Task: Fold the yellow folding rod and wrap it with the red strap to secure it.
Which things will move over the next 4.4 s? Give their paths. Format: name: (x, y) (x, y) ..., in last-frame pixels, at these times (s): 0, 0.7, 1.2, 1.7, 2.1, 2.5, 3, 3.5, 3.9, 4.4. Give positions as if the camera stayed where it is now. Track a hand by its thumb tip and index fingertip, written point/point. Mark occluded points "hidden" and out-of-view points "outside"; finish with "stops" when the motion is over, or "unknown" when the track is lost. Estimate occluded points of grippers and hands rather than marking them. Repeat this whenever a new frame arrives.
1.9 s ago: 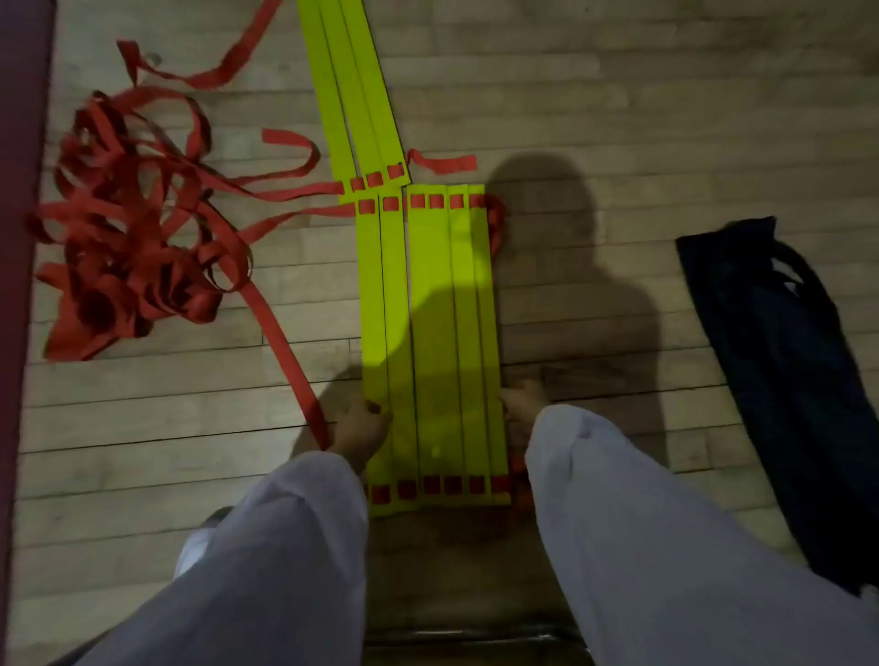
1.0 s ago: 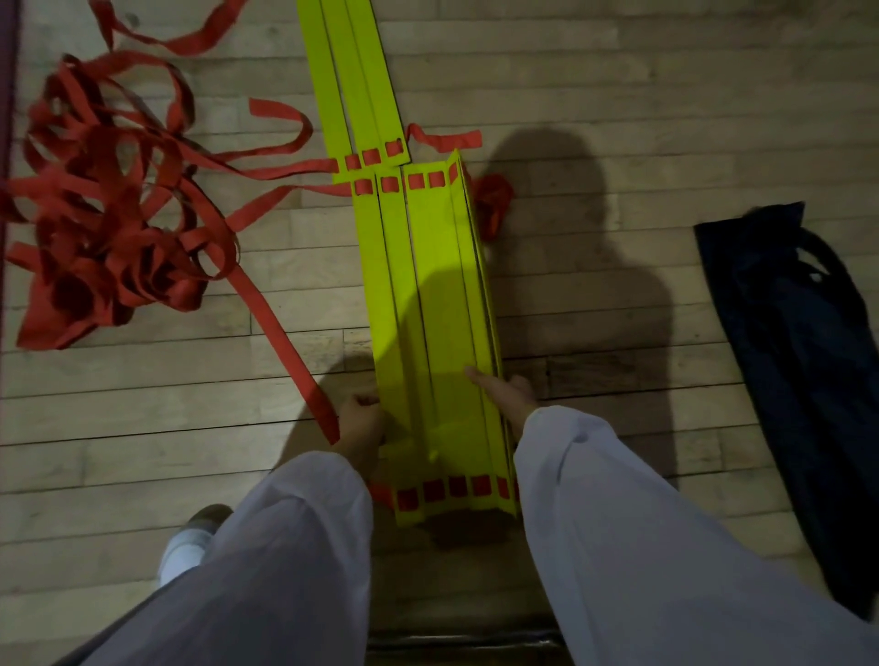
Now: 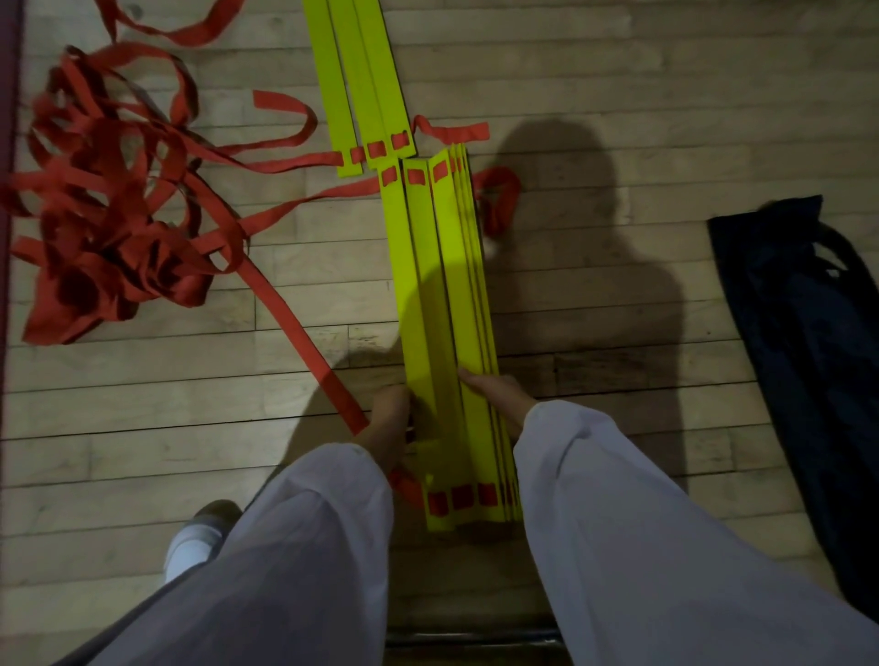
yellow folding slat bundle: (445, 336) (453, 338) (452, 324) (427, 302) (412, 243) outside hidden hidden hidden hidden
long red strap: (305, 350) (305, 350) (305, 350) (305, 350) (305, 350) (305, 350) (305, 350) (305, 350) hidden (392, 27)
left hand: (409, 400)/(421, 403) (438, 392)/(451, 394) (436, 363)/(425, 332) (427, 271)/(433, 296) (418, 207)/(417, 241) outside unknown
right hand: (456, 369)/(483, 378) (438, 336)/(439, 366) (431, 371)/(432, 386) (443, 400)/(448, 398) (467, 377)/(450, 372) (538, 254)/(519, 232) unknown

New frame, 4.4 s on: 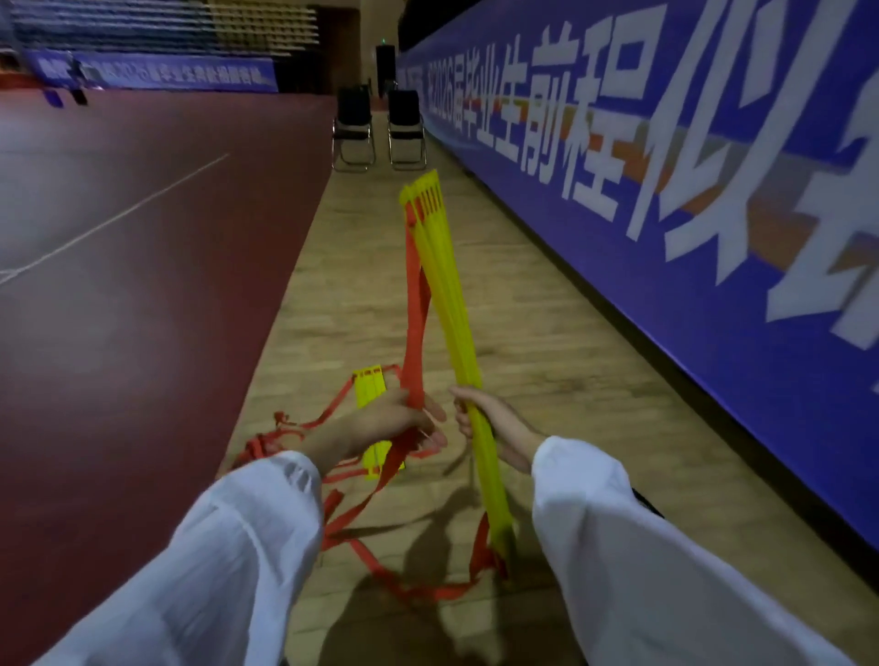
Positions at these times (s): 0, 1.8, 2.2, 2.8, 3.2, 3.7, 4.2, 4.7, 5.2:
yellow folding slat bundle: (467, 373) (486, 420) (476, 420) (467, 396) (477, 398) (470, 397) (467, 378) (460, 375) (475, 393)
long red strap: (408, 428) (435, 615) (432, 611) (416, 604) (412, 605) (468, 562) (470, 559) (479, 579) (414, 603)
left hand: (435, 435)/(441, 426) (465, 505)/(464, 510) (477, 493)/(469, 518) (479, 473)/(464, 493) (477, 475)/(461, 494) (473, 470)/(451, 491) (478, 461)/(453, 491) (472, 473)/(448, 486) (485, 473)/(457, 488)
right hand: (446, 390)/(459, 406) (476, 372)/(465, 409) (454, 396)/(458, 421) (461, 387)/(465, 404) (469, 392)/(481, 391) (455, 393)/(467, 375) (459, 375)/(475, 355) (473, 359)/(487, 355) (469, 362)/(457, 373)

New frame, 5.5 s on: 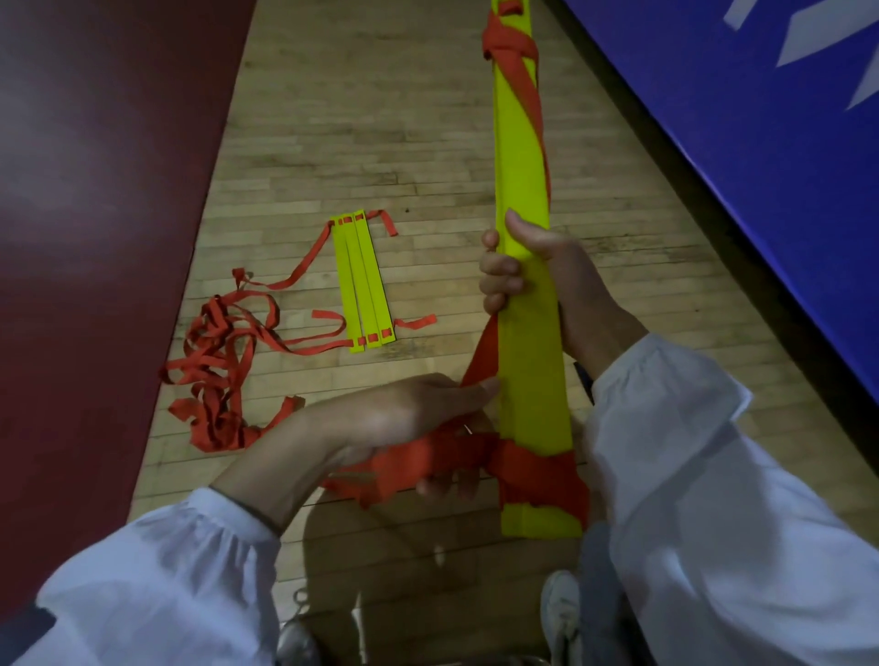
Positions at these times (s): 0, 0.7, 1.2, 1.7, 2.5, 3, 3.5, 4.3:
yellow folding slat bundle: (526, 275) (495, 270) (483, 276) (497, 321) (471, 298) (474, 291) (480, 320) (465, 292)
long red strap: (426, 460) (475, 474) (409, 476) (439, 473) (416, 461) (417, 465) (426, 466) (413, 476)
left hand: (510, 380)/(492, 466) (531, 435)/(484, 461) (524, 423)/(494, 457) (556, 429)/(533, 465) (524, 422)/(480, 460) (520, 419)/(504, 445) (523, 427)/(506, 458) (522, 427)/(486, 455)
right hand: (496, 213)/(492, 242) (468, 243)/(468, 277) (483, 208)/(454, 266) (481, 232)/(452, 258) (431, 257)/(441, 279) (475, 210)/(418, 252) (469, 224)/(439, 297) (463, 231)/(446, 314)

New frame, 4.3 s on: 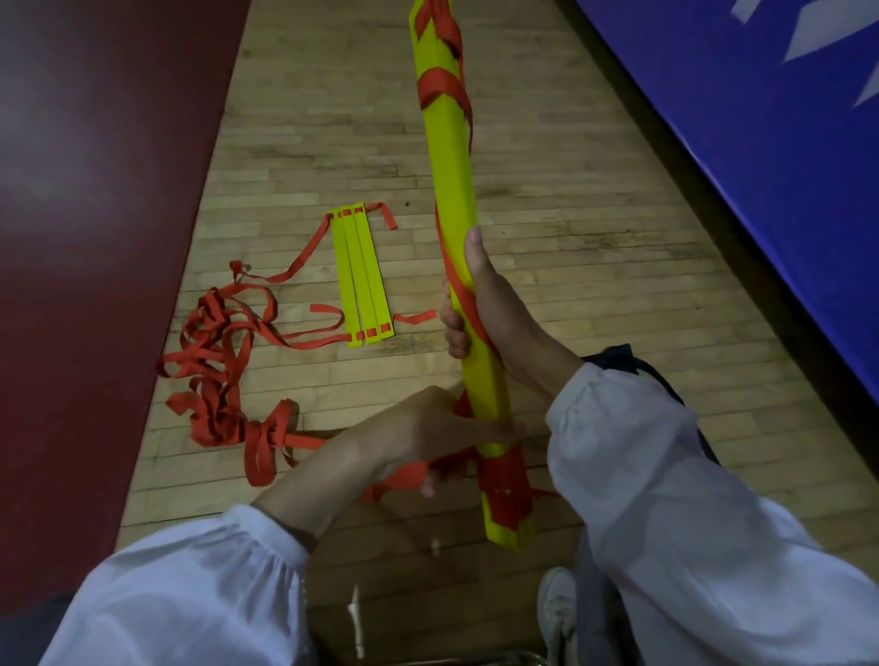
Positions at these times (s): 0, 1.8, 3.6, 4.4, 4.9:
yellow folding slat bundle: (467, 288) (446, 289) (453, 294) (481, 294) (468, 316)
long red strap: (412, 475) (410, 448) (418, 463) (432, 448) (416, 446)
left hand: (524, 427)/(487, 455) (496, 408)/(475, 447) (527, 425)/(502, 456) (501, 395)/(499, 411) (513, 409)/(489, 441)
right hand: (466, 226)/(447, 310) (422, 261)/(426, 281) (416, 264)/(435, 304) (468, 233)/(452, 273) (439, 249)/(436, 268)

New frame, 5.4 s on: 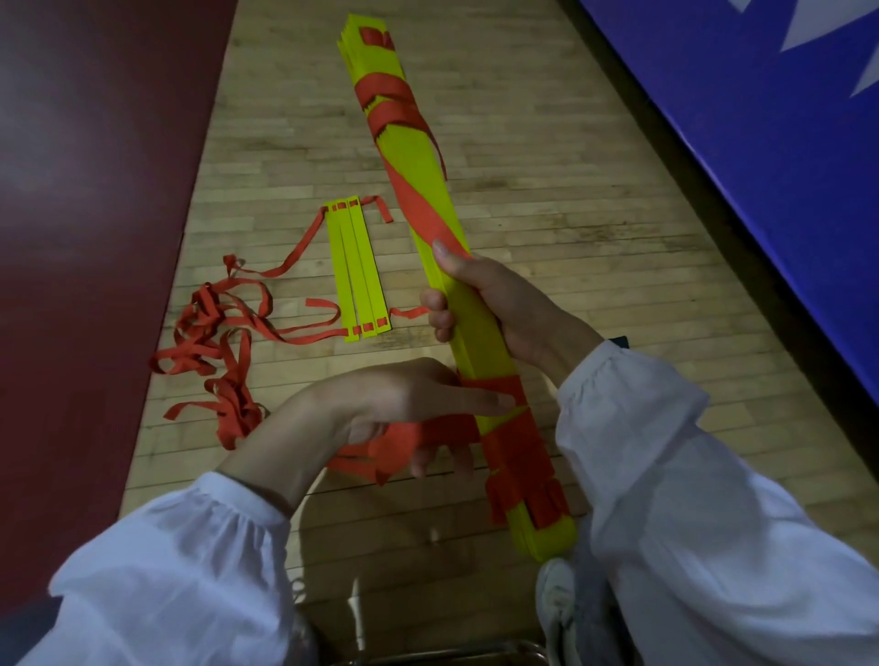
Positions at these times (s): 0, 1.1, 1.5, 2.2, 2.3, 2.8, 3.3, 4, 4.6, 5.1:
yellow folding slat bundle: (460, 299) (496, 317) (472, 295) (463, 288) (464, 293) (482, 327) (483, 336) (467, 322) (468, 304) (483, 311)
long red strap: (412, 439) (436, 455) (427, 450) (421, 464) (421, 466) (445, 471) (439, 461) (429, 456) (428, 459) (430, 477)
left hand: (489, 397)/(479, 407) (534, 422)/(533, 442) (528, 413)/(514, 450) (532, 413)/(508, 455) (533, 417)/(511, 452) (560, 421)/(548, 466) (523, 394)/(523, 450) (522, 407)/(507, 462) (526, 413)/(522, 447) (530, 438)/(515, 470)
right hand: (427, 245)/(433, 267) (479, 202)/(436, 259) (469, 208)/(431, 277) (465, 223)/(435, 288) (463, 223)/(436, 303) (447, 240)/(430, 284) (441, 241)/(432, 277) (417, 264)/(432, 295) (441, 238)/(409, 270) (451, 231)/(447, 292)

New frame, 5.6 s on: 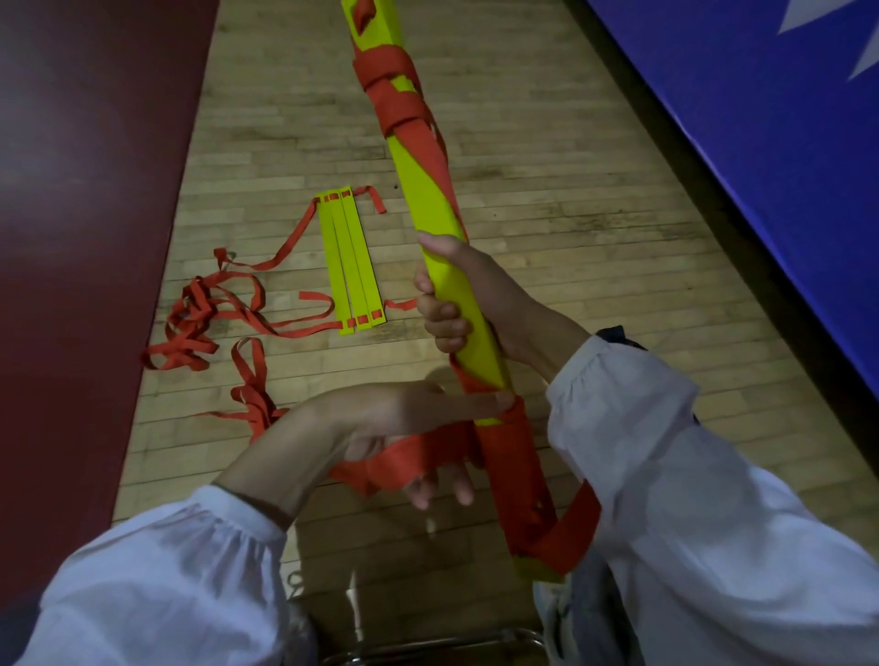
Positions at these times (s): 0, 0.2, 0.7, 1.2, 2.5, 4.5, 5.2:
yellow folding slat bundle: (456, 295) (446, 296) (444, 297) (452, 304) (453, 306) (448, 311) (461, 305)
left hand: (519, 418)/(497, 459) (515, 412)/(491, 453) (504, 406)/(472, 443) (519, 394)/(497, 437) (510, 381)/(499, 434) (512, 390)/(488, 439) (529, 393)/(512, 439)
right hand: (412, 239)/(432, 288) (396, 254)/(425, 294) (391, 257)/(419, 292) (445, 210)/(403, 281) (413, 244)/(406, 287) (422, 231)/(412, 293) (434, 225)/(417, 276)

